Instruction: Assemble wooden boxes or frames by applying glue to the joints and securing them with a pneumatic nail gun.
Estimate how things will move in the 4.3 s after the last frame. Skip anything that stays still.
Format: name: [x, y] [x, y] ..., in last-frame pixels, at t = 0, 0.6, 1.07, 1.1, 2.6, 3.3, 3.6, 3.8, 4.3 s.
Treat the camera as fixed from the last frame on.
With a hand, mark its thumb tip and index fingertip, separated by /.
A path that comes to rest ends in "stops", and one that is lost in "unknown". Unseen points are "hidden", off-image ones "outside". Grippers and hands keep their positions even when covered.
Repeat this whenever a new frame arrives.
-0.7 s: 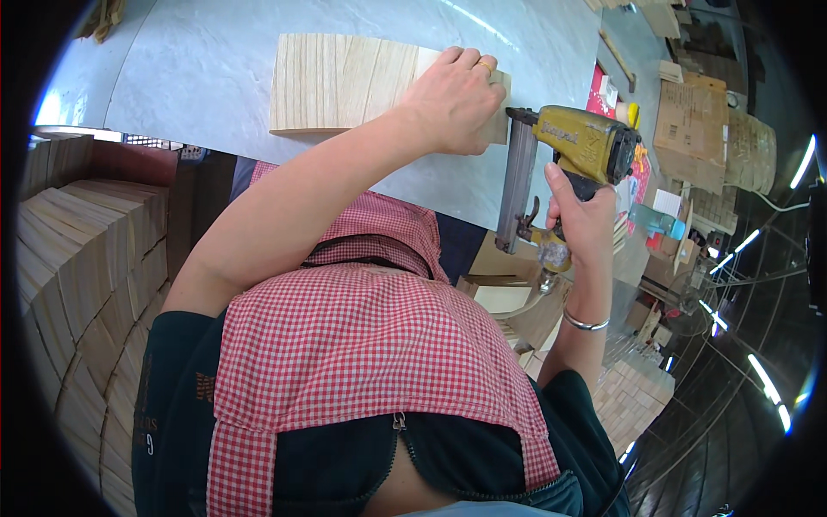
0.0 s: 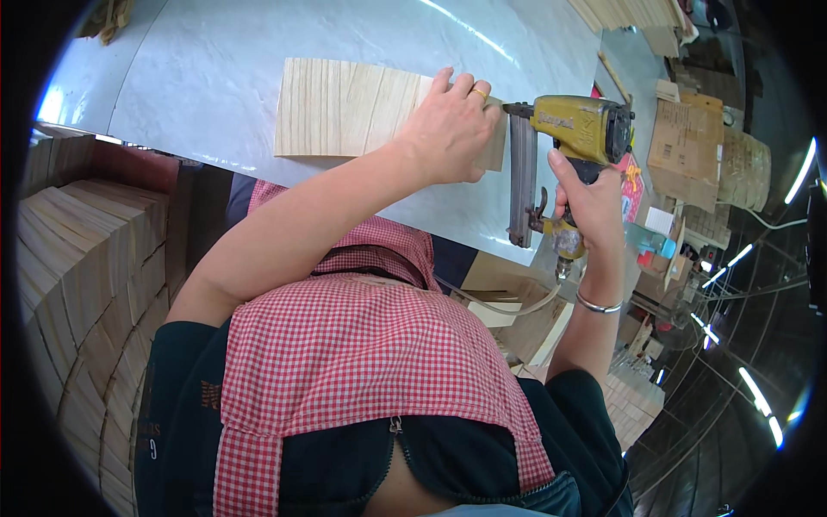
yellow pneumatic nail gun: [575, 137] [574, 128] [581, 170] [577, 172] [557, 175] [545, 170] [550, 171] [540, 178] [490, 123]
stack of pale wooden slats: [388, 114] [384, 113] [390, 115] [395, 113] [438, 98] [478, 92] [484, 92] [479, 92] [413, 92]
left hand: [474, 154]/[477, 112] [471, 163]/[476, 113] [311, 136]/[336, 78] [318, 133]/[345, 76] [381, 110]/[411, 55] [402, 130]/[428, 66] [413, 129]/[436, 62] [410, 127]/[433, 53] [331, 129]/[323, 33]
right hand: [555, 155]/[557, 168] [556, 151]/[560, 166] [559, 191]/[564, 192] [556, 192]/[560, 193] [531, 202]/[537, 206] [521, 209]/[532, 187] [515, 213]/[527, 194] [505, 214]/[517, 201] [460, 168]/[479, 153]

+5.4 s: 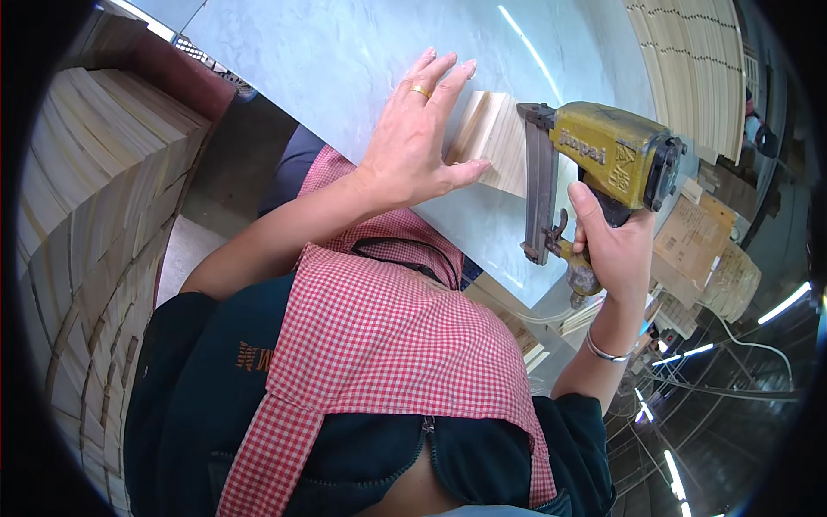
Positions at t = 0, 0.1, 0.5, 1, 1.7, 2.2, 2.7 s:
yellow pneumatic nail gun: [600, 163] [601, 162] [632, 187] [629, 202] [628, 194] [640, 194] [587, 274]
stack of pale wooden slats: [523, 150] [523, 150] [523, 150] [527, 155] [522, 156] [524, 155] [572, 112]
left hand: [474, 157]/[472, 67] [473, 157]/[473, 68] [468, 158]/[469, 86] [521, 188]/[550, 151] [515, 185]/[541, 153] [516, 181]/[543, 149] [573, 117]/[544, 95]
right hand: [574, 187]/[589, 172] [574, 186]/[589, 173] [608, 205]/[613, 204] [614, 220]/[613, 221] [611, 211]/[611, 213] [623, 214]/[625, 215] [570, 293]/[587, 287]

